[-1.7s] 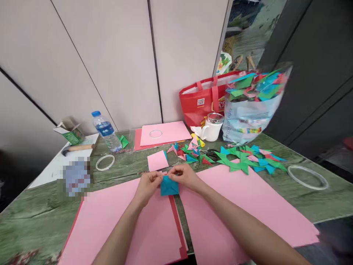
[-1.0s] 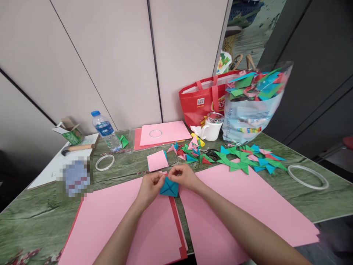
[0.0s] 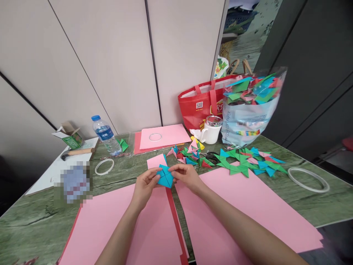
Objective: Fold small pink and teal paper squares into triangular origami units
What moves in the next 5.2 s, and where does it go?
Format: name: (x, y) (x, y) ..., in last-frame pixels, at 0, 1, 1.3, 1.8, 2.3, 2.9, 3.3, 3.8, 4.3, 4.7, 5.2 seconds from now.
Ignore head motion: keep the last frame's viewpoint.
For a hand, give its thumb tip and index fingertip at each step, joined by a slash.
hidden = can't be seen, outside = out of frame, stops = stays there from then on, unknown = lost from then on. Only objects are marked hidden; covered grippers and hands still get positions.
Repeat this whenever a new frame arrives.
left hand: (162, 175)/(162, 169) (163, 177)/(160, 167) (164, 178)/(160, 169) (168, 185)/(166, 180) (165, 182)/(166, 181) (164, 180)/(162, 173) (160, 175)/(161, 176) (159, 174)/(159, 177) (162, 175)/(161, 177) (166, 178)/(166, 182) (162, 177)/(162, 175)
right hand: (171, 173)/(169, 171) (168, 175)/(168, 173) (164, 182)/(163, 172) (167, 183)/(163, 171) (167, 185)/(162, 174) (168, 174)/(169, 167) (170, 174)/(171, 168) (166, 178)/(165, 174) (166, 176)/(166, 175) (168, 176)/(168, 176) (169, 173)/(168, 174)

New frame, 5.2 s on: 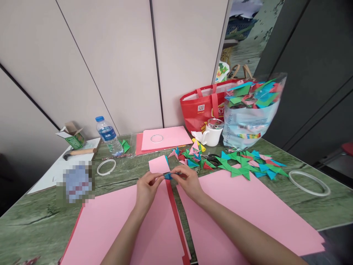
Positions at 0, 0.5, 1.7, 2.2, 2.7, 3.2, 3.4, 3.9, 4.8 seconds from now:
left hand: (164, 178)/(165, 176) (165, 179)/(166, 176) (167, 179)/(163, 177) (167, 179)/(161, 169) (169, 181)/(164, 172) (167, 179)/(162, 173) (166, 179)/(163, 174) (167, 180)/(166, 174) (164, 178)/(161, 170)
right hand: (172, 174)/(170, 175) (171, 176)/(170, 176) (170, 179)/(172, 178) (168, 181)/(173, 169) (168, 181)/(172, 177) (170, 179)/(170, 173) (169, 180)/(168, 172) (172, 173)/(171, 175) (170, 178)/(172, 171)

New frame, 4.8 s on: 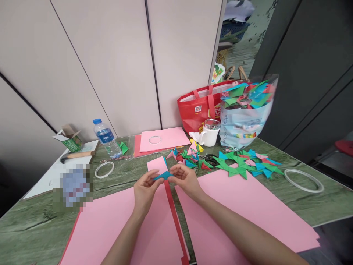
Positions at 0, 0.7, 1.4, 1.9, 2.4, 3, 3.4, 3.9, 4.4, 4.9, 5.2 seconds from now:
teal folded origami paper: (163, 176) (165, 179) (160, 178) (162, 180) (166, 177) (164, 179) (166, 176) (165, 179) (163, 179) (164, 181) (163, 185)
left hand: (163, 179)/(159, 171) (162, 181)/(164, 175) (161, 177)/(153, 164) (162, 176)/(159, 173) (167, 179)/(167, 177) (167, 181)/(167, 180) (164, 179)/(163, 178) (164, 180)/(165, 179) (164, 180)/(166, 180) (163, 178)/(166, 179) (163, 178)/(163, 185)
right hand: (168, 179)/(170, 172) (173, 176)/(169, 179) (169, 181)/(166, 181) (166, 184)/(166, 176) (168, 179)/(167, 177) (168, 179)/(168, 179) (166, 181)/(167, 176) (166, 184)/(167, 179) (168, 179)/(168, 180) (168, 180)/(169, 182) (165, 182)/(168, 185)

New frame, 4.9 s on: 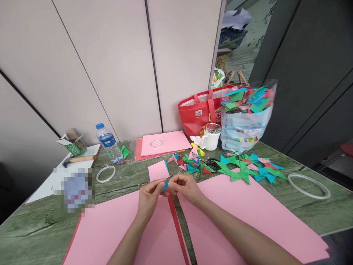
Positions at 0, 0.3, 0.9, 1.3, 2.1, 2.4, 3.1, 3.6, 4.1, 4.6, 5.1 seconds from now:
teal folded origami paper: (165, 186) (165, 190) (165, 184) (165, 180) (171, 177) hidden hidden hidden hidden hidden hidden
small pink paper square: (158, 171) (158, 171) (158, 171) (158, 171) (160, 182) (164, 174) (163, 179) (164, 179) (165, 179) (165, 182) (166, 183)
left hand: (165, 183)/(167, 184) (165, 183)/(165, 190) (165, 184)/(163, 191) (163, 182)/(162, 181) (150, 180)/(156, 180) (157, 183)/(162, 183) (161, 186)/(160, 183) (165, 188)/(167, 185) (165, 184)/(164, 182) (163, 182)/(163, 177) (162, 182)/(163, 178)
right hand: (169, 185)/(171, 188) (166, 187)/(169, 191) (167, 186)/(172, 190) (169, 181)/(172, 187) (171, 181)/(170, 173) (169, 187)/(168, 174) (167, 193)/(164, 180) (169, 187)/(168, 182) (171, 182)/(173, 169) (169, 184)/(169, 175) (169, 185)/(169, 177)

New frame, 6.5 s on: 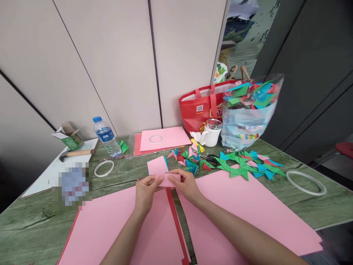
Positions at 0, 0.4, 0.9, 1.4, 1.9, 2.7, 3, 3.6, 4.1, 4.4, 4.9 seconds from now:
left hand: (164, 178)/(164, 177) (164, 178)/(163, 178) (164, 178)/(163, 178) (167, 181)/(166, 179) (167, 181)/(167, 177) (164, 179)/(162, 174) (166, 180)/(164, 175) (165, 180)/(163, 174) (168, 183)/(168, 178) (166, 181)/(166, 176) (159, 176)/(157, 170)
right hand: (169, 177)/(167, 177) (170, 177)/(170, 172) (170, 176)/(170, 175) (168, 178)/(168, 180) (168, 177)/(171, 177) (173, 171)/(173, 175) (166, 187)/(169, 172) (167, 186)/(170, 174) (170, 185)/(169, 173) (170, 186)/(169, 174) (174, 177)/(176, 169)

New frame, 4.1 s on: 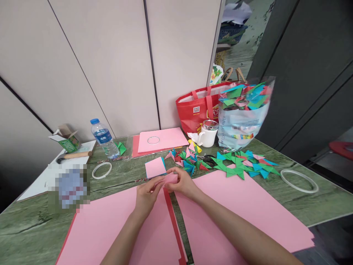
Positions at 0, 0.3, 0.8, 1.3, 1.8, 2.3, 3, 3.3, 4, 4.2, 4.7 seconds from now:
small pink paper square: (168, 179) (167, 180) (161, 176) (163, 183) (164, 178) (165, 179) (165, 176) (170, 172) (170, 171) (170, 166) (161, 177)
left hand: (165, 184)/(166, 179) (163, 182)/(163, 177) (157, 177)/(155, 171) (163, 182)/(161, 176) (167, 186)/(157, 168) (164, 184)/(161, 175) (156, 180)/(152, 171) (166, 186)/(171, 182) (160, 181)/(164, 169) (166, 174)/(166, 170) (160, 173)/(156, 164)
right hand: (167, 186)/(167, 174) (168, 187)/(167, 175) (171, 178)/(173, 170) (167, 182)/(162, 178) (168, 184)/(164, 176) (169, 183)/(164, 175) (170, 179)/(166, 172) (170, 175)/(168, 169) (170, 174)/(171, 165) (173, 169)/(173, 163) (163, 183)/(160, 176)

